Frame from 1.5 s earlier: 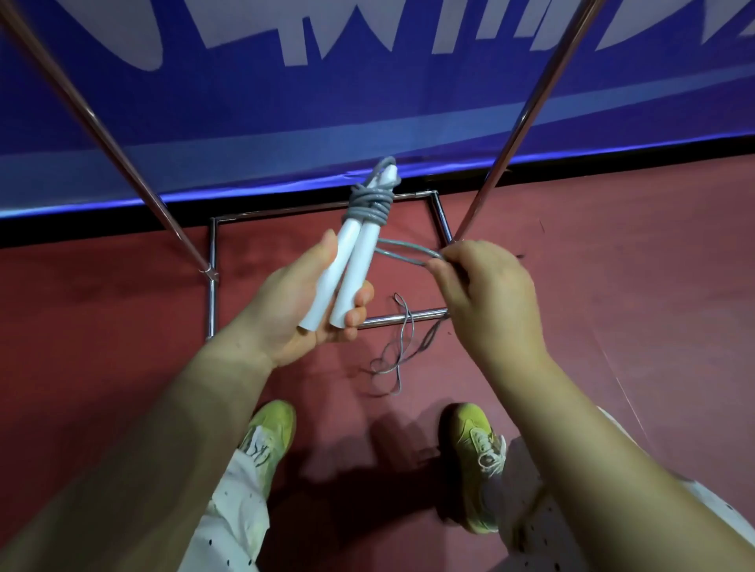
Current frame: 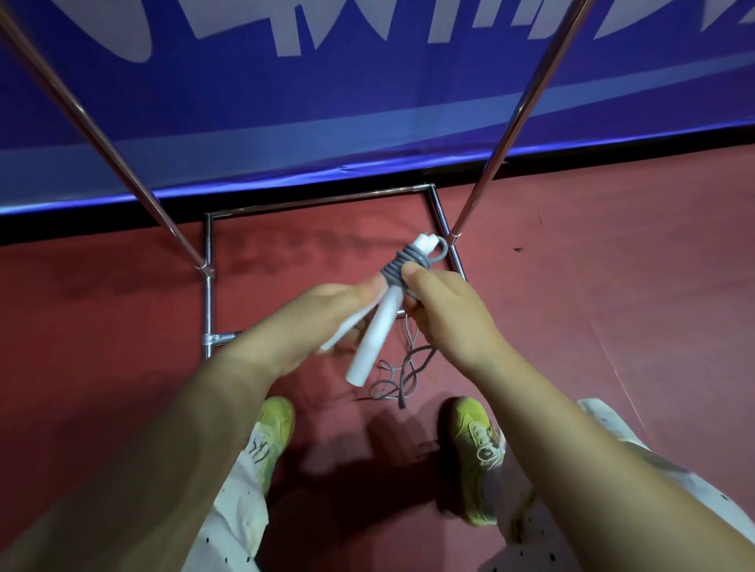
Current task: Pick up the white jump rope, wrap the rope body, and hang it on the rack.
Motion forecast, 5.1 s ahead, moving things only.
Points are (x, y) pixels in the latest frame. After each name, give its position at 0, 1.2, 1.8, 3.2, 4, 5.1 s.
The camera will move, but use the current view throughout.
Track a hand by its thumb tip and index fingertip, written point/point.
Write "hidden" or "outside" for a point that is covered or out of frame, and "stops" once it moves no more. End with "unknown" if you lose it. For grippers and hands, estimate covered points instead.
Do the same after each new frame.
jump rope with white handles and gray cord: (389, 297) (377, 257) (366, 255) (388, 268) (354, 235) (378, 271)
left hand: (396, 277)/(393, 321) (355, 241)/(407, 272) (354, 247)/(371, 283) (384, 259)/(394, 315) (337, 221)/(394, 246) (392, 306)/(365, 295)
right hand: (399, 265)/(414, 305) (403, 291)/(388, 342) (395, 281)/(399, 305) (411, 251)/(390, 298) (396, 286)/(400, 308) (379, 264)/(387, 300)

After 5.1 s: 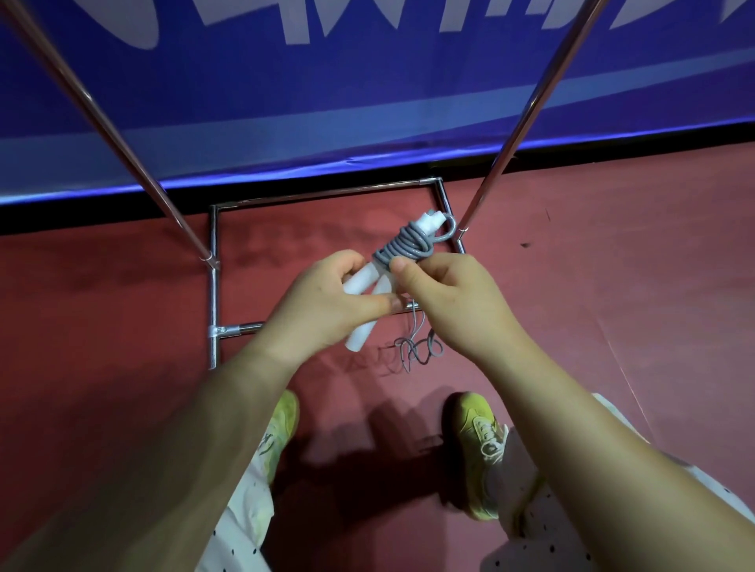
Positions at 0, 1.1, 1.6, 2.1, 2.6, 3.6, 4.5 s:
jump rope with white handles and gray cord: (390, 264) (380, 242) (343, 214) (340, 229) (367, 249) (387, 272) (335, 223)
left hand: (404, 300)/(376, 288) (351, 231)/(402, 264) (320, 200)/(386, 220) (325, 214)/(355, 243) (370, 256)/(369, 268) (379, 253)/(421, 284) (316, 212)/(367, 230)
right hand: (392, 256)/(398, 294) (405, 274)/(388, 340) (395, 286)/(362, 328) (413, 257)/(410, 277) (393, 277)/(396, 298) (399, 259)/(422, 290) (390, 267)/(383, 299)

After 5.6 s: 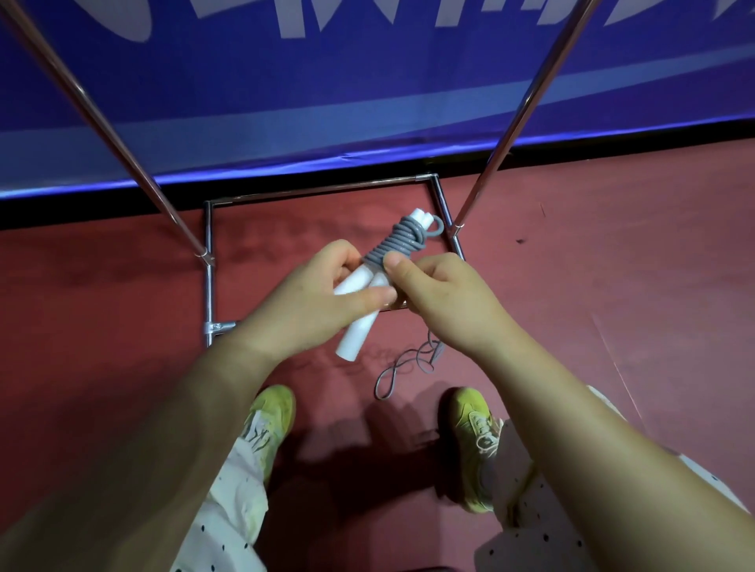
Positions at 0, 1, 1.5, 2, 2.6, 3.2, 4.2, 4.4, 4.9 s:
jump rope with white handles and gray cord: (380, 268) (367, 233) (337, 210) (348, 220) (404, 265) (388, 263) (334, 211) (335, 214) (391, 248)
left hand: (400, 290)/(368, 279) (355, 229)/(382, 255) (322, 211)/(371, 226) (333, 218)/(365, 232) (399, 292)/(397, 230) (375, 252)/(431, 306) (331, 211)/(393, 219) (325, 208)/(376, 222) (377, 247)/(397, 222)
right hand: (382, 253)/(406, 308) (405, 257)/(369, 302) (380, 271)/(375, 296) (413, 245)/(407, 267) (397, 252)/(407, 303) (400, 251)/(414, 305) (384, 268)/(367, 291) (394, 263)/(390, 289) (398, 262)/(398, 306)

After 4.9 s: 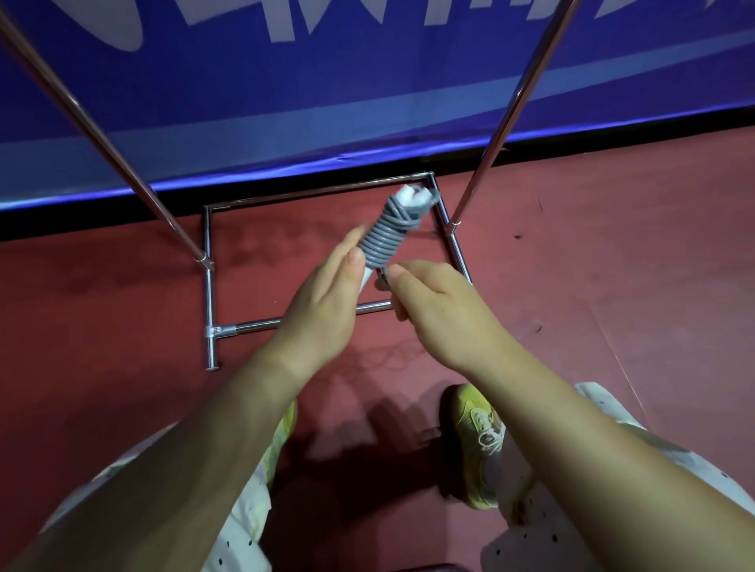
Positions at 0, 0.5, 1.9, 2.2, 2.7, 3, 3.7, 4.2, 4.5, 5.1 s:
jump rope with white handles and gray cord: (379, 248) (391, 251) (331, 209) (327, 213) (341, 226) (359, 254) (375, 269) (364, 243) (315, 202) (300, 214)
left hand: (364, 247)/(385, 221) (368, 246)/(380, 213) (311, 221)/(346, 235) (312, 221)/(346, 239) (322, 233)/(357, 247) (345, 255)/(368, 251) (366, 285)/(375, 236) (342, 245)/(396, 282) (291, 212)/(357, 225) (280, 216)/(327, 233)
right hand: (385, 261)/(388, 304) (401, 239)/(410, 291) (410, 242)/(406, 280) (382, 263)/(396, 307) (382, 292)/(384, 314) (383, 282)/(396, 309) (376, 267)/(388, 302) (374, 256)/(382, 297) (386, 257)/(357, 327) (365, 261)/(375, 297)

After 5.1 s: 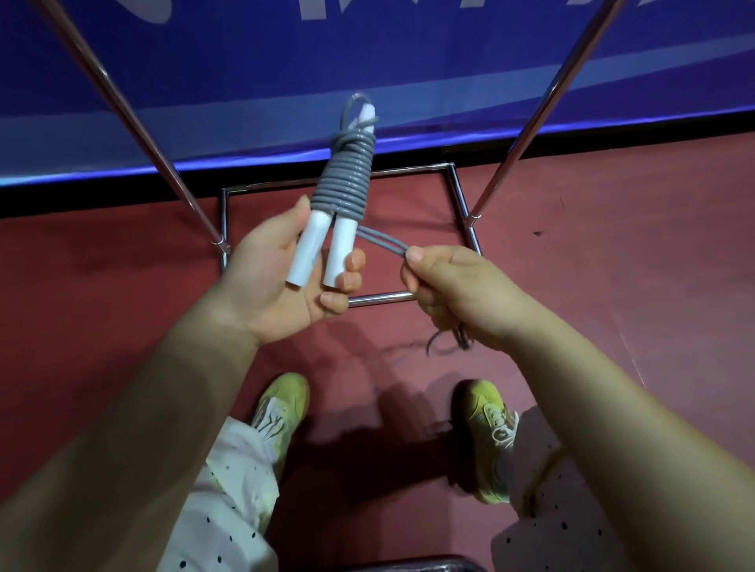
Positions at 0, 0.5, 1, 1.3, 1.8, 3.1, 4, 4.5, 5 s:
jump rope with white handles and gray cord: (341, 198) (416, 248) (403, 251) (400, 246) (408, 244) (388, 235) (416, 246) (390, 211) (375, 215)
left hand: (321, 200)/(366, 219) (403, 247)/(415, 224) (409, 281)/(405, 238) (368, 233)/(400, 235) (387, 233)/(409, 274) (365, 231)/(389, 259) (385, 248)/(436, 296) (357, 216)/(402, 239) (347, 215)/(382, 243)
right hand: (404, 250)/(414, 287) (411, 242)/(409, 314) (404, 240)/(414, 313) (408, 238)/(412, 304) (409, 244)/(414, 283) (400, 280)/(413, 308) (416, 255)/(414, 304) (440, 260)/(435, 338) (432, 255)/(426, 280)

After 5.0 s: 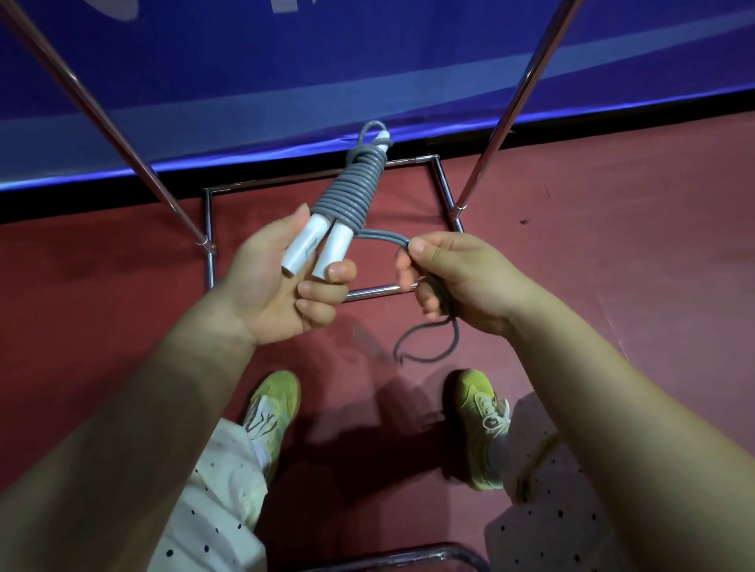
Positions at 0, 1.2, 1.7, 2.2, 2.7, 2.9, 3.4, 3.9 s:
jump rope with white handles and gray cord: (344, 205) (376, 228) (398, 247) (383, 236) (350, 205) (346, 217) (401, 258) (385, 256)
left hand: (315, 206)/(353, 234) (348, 224)/(368, 255) (385, 261)/(389, 221) (358, 225)/(405, 260) (319, 198)/(388, 234) (326, 208)/(367, 245) (373, 262)/(408, 252) (389, 291)/(369, 257)
right hand: (405, 243)/(398, 269) (402, 253)/(398, 281) (386, 241)/(397, 286) (392, 245)/(392, 289) (393, 259)/(382, 311) (376, 276)/(387, 306) (382, 248)/(393, 312) (381, 257)/(383, 309)

